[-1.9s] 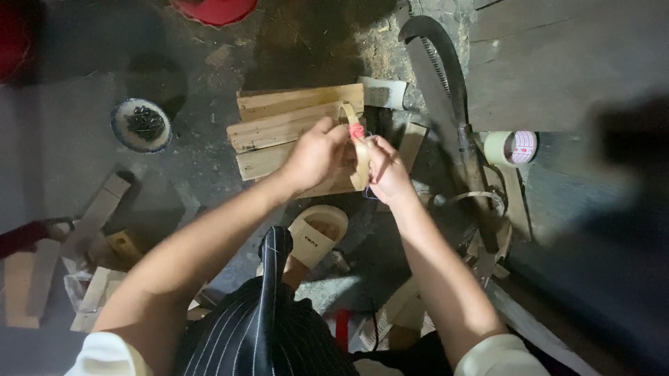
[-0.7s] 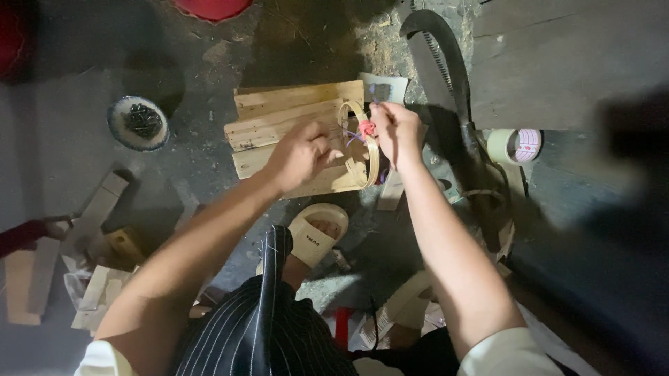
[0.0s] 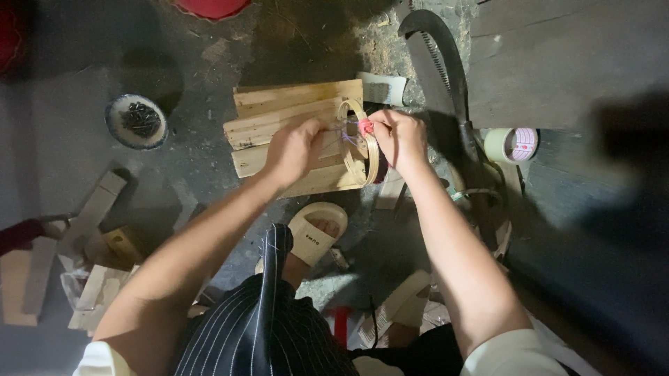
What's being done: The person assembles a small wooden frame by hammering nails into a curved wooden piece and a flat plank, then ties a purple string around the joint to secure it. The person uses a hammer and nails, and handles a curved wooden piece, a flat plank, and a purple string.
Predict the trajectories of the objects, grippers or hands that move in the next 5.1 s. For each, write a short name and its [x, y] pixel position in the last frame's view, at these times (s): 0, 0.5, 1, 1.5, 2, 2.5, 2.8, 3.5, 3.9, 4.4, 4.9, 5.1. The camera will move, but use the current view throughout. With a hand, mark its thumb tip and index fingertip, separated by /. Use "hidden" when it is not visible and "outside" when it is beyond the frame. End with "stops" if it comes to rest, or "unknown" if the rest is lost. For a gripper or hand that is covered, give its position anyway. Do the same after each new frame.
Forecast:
purple string: [349, 133] [350, 147] [349, 139] [351, 137] [375, 133] [382, 126] [402, 126] [385, 143] [347, 119] [354, 124] [423, 125] [423, 124]
left hand: [327, 137]/[329, 133] [325, 129]/[330, 122] [318, 122]/[322, 104] [320, 135]/[319, 129] [312, 130]/[316, 129] [296, 132]/[300, 134] [280, 128]/[282, 130] [306, 134]/[309, 134] [330, 120]/[328, 119] [354, 125]/[356, 106] [341, 120]/[355, 114] [344, 120]/[346, 115]
right hand: [376, 126]/[367, 121] [365, 125]/[361, 126] [368, 108]/[352, 118] [362, 117]/[361, 113] [416, 141]/[415, 141] [475, 144]/[472, 157] [494, 143]/[488, 154] [400, 156]/[400, 150] [374, 143]/[381, 120] [352, 126]/[351, 120] [357, 128]/[357, 127] [359, 129]/[360, 133]

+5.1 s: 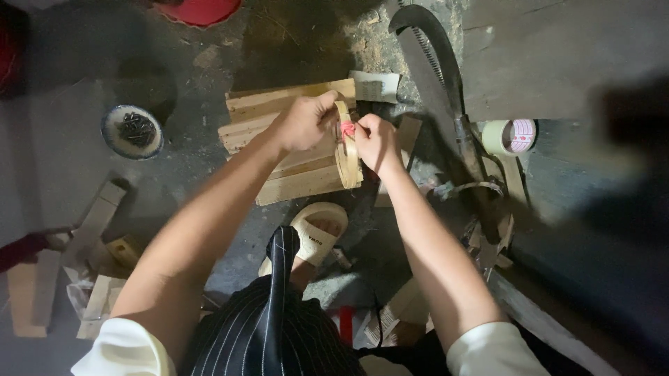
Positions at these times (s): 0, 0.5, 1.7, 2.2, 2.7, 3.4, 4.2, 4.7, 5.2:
bamboo hoop with red binding: [347, 144] [344, 144] [351, 149] [337, 141] [334, 142] [334, 122] [344, 128] [342, 128] [350, 136]
narrow two-plank wooden panel: [284, 142] [285, 141] [281, 136] [280, 137] [280, 143] [336, 173] stops
purple string: [417, 119] [419, 117] [387, 117] [389, 127] [391, 138] [371, 142] [347, 146] [340, 120] [346, 123]
left hand: [336, 118]/[338, 113] [331, 120]/[342, 108] [329, 131]/[322, 126] [321, 117]/[330, 114] [296, 176]/[291, 122] [342, 165]/[320, 134] [317, 135]/[330, 117] [320, 133]/[329, 115] [313, 155]/[300, 156]
right hand: [353, 127]/[354, 130] [356, 131]/[362, 140] [346, 153]/[338, 146] [319, 181]/[337, 147] [326, 164]/[335, 152] [354, 126]/[341, 111] [356, 130]/[346, 120] [355, 127]/[346, 120] [360, 122]/[349, 118]

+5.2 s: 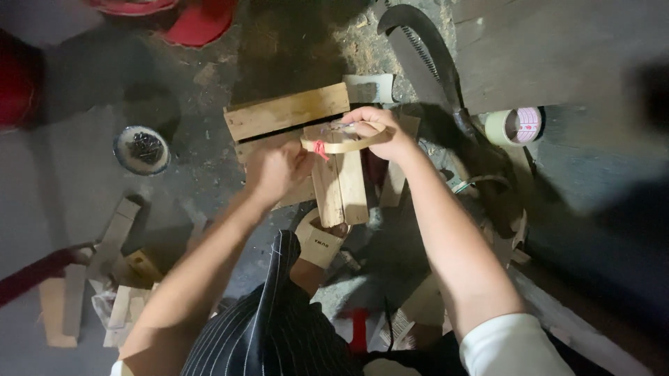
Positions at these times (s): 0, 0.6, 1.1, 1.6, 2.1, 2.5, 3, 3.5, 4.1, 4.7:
bamboo hoop with red binding: [345, 139] [343, 131] [342, 131] [344, 129] [341, 132] [341, 135] [344, 135] [339, 126] stops
left hand: [312, 161]/[300, 162] [346, 153]/[355, 148] [335, 154]/[329, 156] [338, 153]/[336, 158] [322, 153]/[321, 160] [319, 156]/[318, 160] [320, 156]/[320, 165] [323, 141]/[325, 142] [323, 138]/[332, 125] [327, 140]/[332, 124]
right hand: [354, 125]/[343, 122] [354, 128]/[343, 123] [352, 127]/[344, 121] [351, 124]/[344, 120] [352, 125]/[343, 122] [355, 122]/[345, 120] [355, 123]/[347, 120] [357, 136]/[356, 118] [364, 148]/[358, 141] [343, 158]/[344, 162]

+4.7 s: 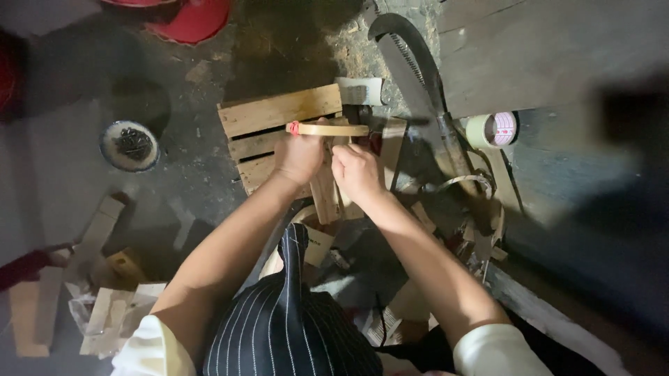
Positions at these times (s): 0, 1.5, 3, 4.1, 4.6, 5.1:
narrow two-plank wooden panel: [334, 178] [332, 174] [331, 176] [332, 176] [324, 177] [321, 177]
purple string: hidden hidden [305, 72] [348, 76] [348, 76] [349, 82]
left hand: [318, 139]/[323, 124] [314, 137]/[323, 133] [320, 143]/[314, 140] [316, 145]/[321, 143] stops
right hand: [334, 156]/[335, 160] [329, 222]/[323, 216] [334, 78]/[333, 81] [358, 172]/[359, 162] [341, 184]/[349, 175] [356, 90]/[348, 100]

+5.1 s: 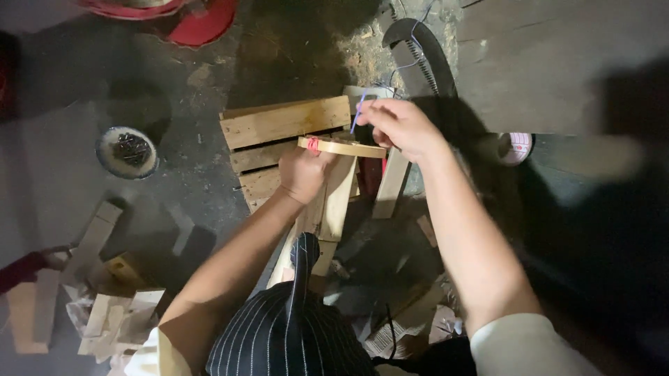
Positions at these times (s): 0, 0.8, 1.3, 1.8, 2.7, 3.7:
purple string: [363, 98] [388, 74] [391, 71] [391, 70] [397, 96] [373, 104]
left hand: [329, 151]/[326, 160] [330, 152]/[327, 158] [336, 155]/[334, 139] [330, 155]/[334, 138] [331, 159]/[340, 136] [342, 155]/[339, 143]
right hand: [370, 107]/[361, 115] [363, 91]/[365, 113] [368, 92]/[368, 113] [365, 93]/[364, 113] [392, 118]/[390, 135] [343, 183]/[344, 194]

